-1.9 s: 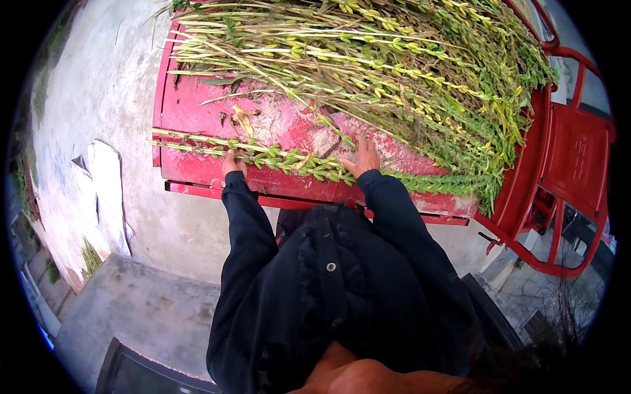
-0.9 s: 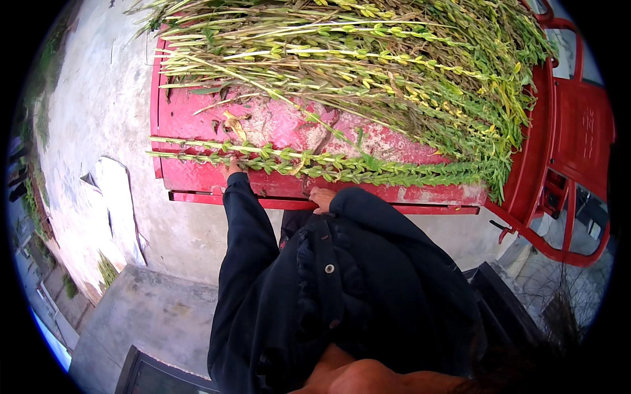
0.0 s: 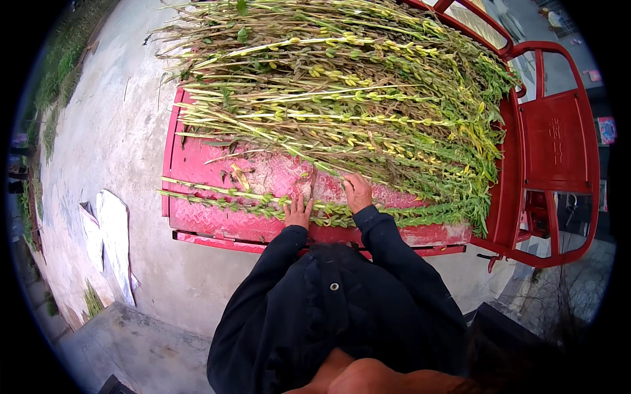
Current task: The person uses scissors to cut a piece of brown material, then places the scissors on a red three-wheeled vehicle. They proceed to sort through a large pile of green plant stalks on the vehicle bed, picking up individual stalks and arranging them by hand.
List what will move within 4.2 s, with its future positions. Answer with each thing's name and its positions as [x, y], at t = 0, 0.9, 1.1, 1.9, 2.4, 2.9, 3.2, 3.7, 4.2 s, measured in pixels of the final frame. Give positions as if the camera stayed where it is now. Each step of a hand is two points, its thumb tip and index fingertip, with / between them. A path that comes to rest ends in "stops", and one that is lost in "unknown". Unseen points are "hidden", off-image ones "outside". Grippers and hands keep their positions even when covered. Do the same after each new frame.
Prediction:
brown strip of material: [313, 187] [313, 187] [313, 187] [312, 198] [311, 197] [306, 202] [317, 195] stops
left hand: [305, 214]/[311, 200] [322, 201]/[318, 189] [322, 203]/[318, 194] [309, 230]/[302, 233] [310, 244]/[305, 247] [313, 268]/[309, 265] [307, 266]/[301, 260] [274, 269]/[264, 267] [268, 206]/[263, 205]
right hand: [347, 184]/[347, 180] [379, 141]/[379, 127] [370, 145]/[369, 134] [321, 196]/[328, 198] [319, 180]/[318, 179] [309, 183]/[318, 169] [350, 177]/[354, 164] [379, 146]/[380, 139] [434, 131]/[443, 117]

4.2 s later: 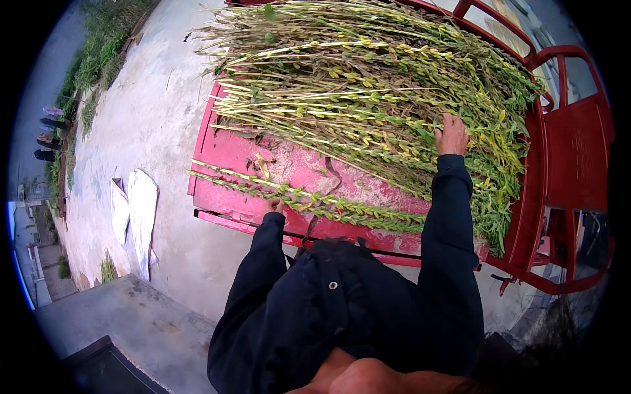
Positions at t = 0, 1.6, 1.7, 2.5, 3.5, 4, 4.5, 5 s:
slender yellow-green sesame stalk: hidden [357, 175] [358, 176] [366, 184] [353, 178] [358, 149] hidden hidden
left hand: [281, 201]/[277, 201] [291, 170]/[292, 164] [295, 172]/[296, 167] [293, 170]/[300, 167] [273, 161]/[277, 158] [282, 126]/[281, 126] [280, 129]/[282, 132] [284, 132]/[289, 136]
right hand: [439, 130]/[448, 115] [439, 178]/[438, 173] [441, 179]/[441, 174] [449, 207]/[456, 193] [435, 197]/[433, 197] [434, 157]/[439, 159] [352, 131]/[352, 104] [340, 145]/[344, 131]

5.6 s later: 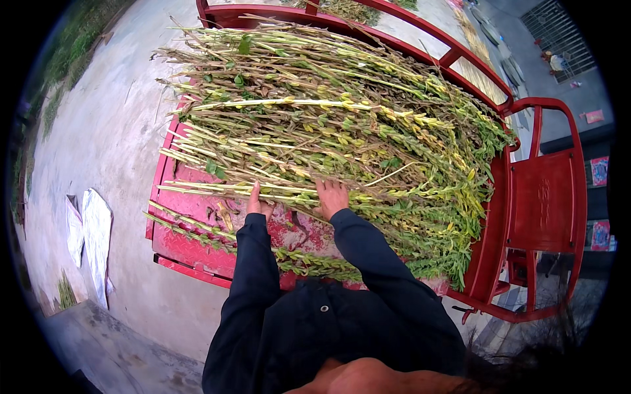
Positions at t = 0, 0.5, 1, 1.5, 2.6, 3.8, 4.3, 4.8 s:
bunch of green and brown stalks: [306, 195] [310, 133] [307, 161] hidden hidden hidden hidden hidden
thick green sesame stalk: hidden hidden hidden [314, 205] [354, 257] [284, 254] [296, 260] [305, 261]
left hand: [255, 183]/[260, 180] [272, 140]/[275, 135] [260, 163]/[262, 159] [268, 189]/[268, 188] [285, 230]/[287, 215] [230, 241]/[225, 237] [259, 253]/[254, 242] [270, 206]/[268, 200]
right hand: [316, 209]/[320, 182] [333, 158]/[340, 137] [328, 188]/[324, 162] [340, 166]/[330, 141] [390, 242]/[377, 237] [364, 265]/[362, 269] [364, 267]/[371, 272] [357, 231]/[354, 233]

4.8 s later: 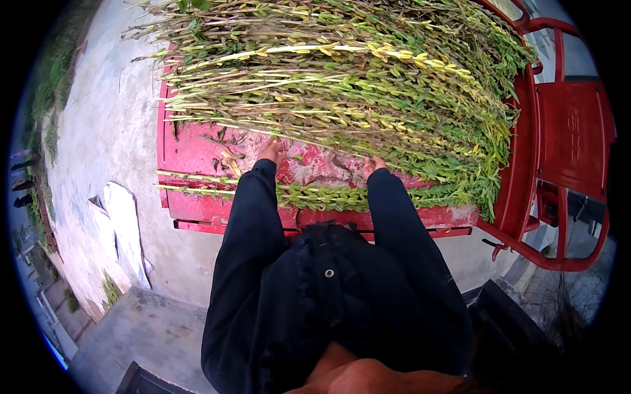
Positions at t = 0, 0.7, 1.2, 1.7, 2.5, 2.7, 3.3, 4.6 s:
long thin green sesame stalk: [330, 147] [321, 144] [326, 142] [323, 144] [319, 156] [329, 158] [360, 165] [316, 185]
left hand: [277, 142]/[275, 136] [274, 131]/[273, 132] [265, 126]/[268, 119] [266, 138]/[265, 125] [261, 150]/[265, 153] [262, 150]/[267, 155] [227, 161]/[233, 158] [263, 188]/[258, 183]
right hand: [376, 156]/[373, 159] [373, 147]/[372, 149] [382, 146]/[380, 150] [384, 147]/[378, 152] [469, 151]/[482, 146] [415, 181]/[415, 176] [422, 173]/[424, 161] [390, 186]/[387, 194]

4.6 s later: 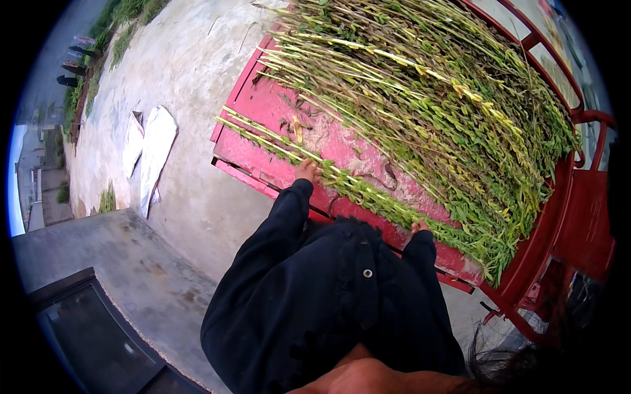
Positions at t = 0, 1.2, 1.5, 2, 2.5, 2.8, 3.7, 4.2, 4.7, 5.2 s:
long thin green sesame stalk: [360, 184] [372, 169] stops
pale stalk with yellow pods: [419, 68] [419, 68] [419, 68] [419, 68] [414, 95] [398, 120] [407, 107] [408, 117] [414, 127] [423, 132]
left hand: [314, 164]/[311, 158] [345, 173]/[346, 154] [345, 171]/[343, 157] [363, 121]/[349, 124] [374, 102]/[372, 111] [369, 108]/[374, 115] [370, 123]/[361, 126] [371, 120]/[365, 126] [355, 122]/[352, 122] [357, 133]/[344, 123]
right hand: [421, 215]/[415, 221] [423, 181]/[432, 177] [404, 148]/[414, 125] [415, 119]/[427, 101] [421, 111]/[427, 90] [414, 131]/[418, 111] [407, 124]/[420, 100] [412, 129]/[424, 108] [410, 144]/[417, 124] [413, 140]/[416, 125]

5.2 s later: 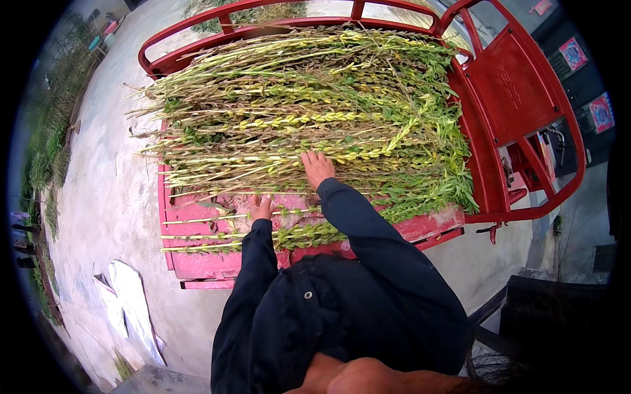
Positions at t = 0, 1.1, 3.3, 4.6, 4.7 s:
pale stalk with yellow pods: [315, 158] [333, 166] stops
left hand: [268, 195]/[256, 193] [269, 169]/[260, 187] [279, 132]/[275, 142] [245, 219]/[248, 215] [244, 221]/[246, 216]
right hand: [314, 169]/[307, 156] [305, 181]/[307, 169] unknown

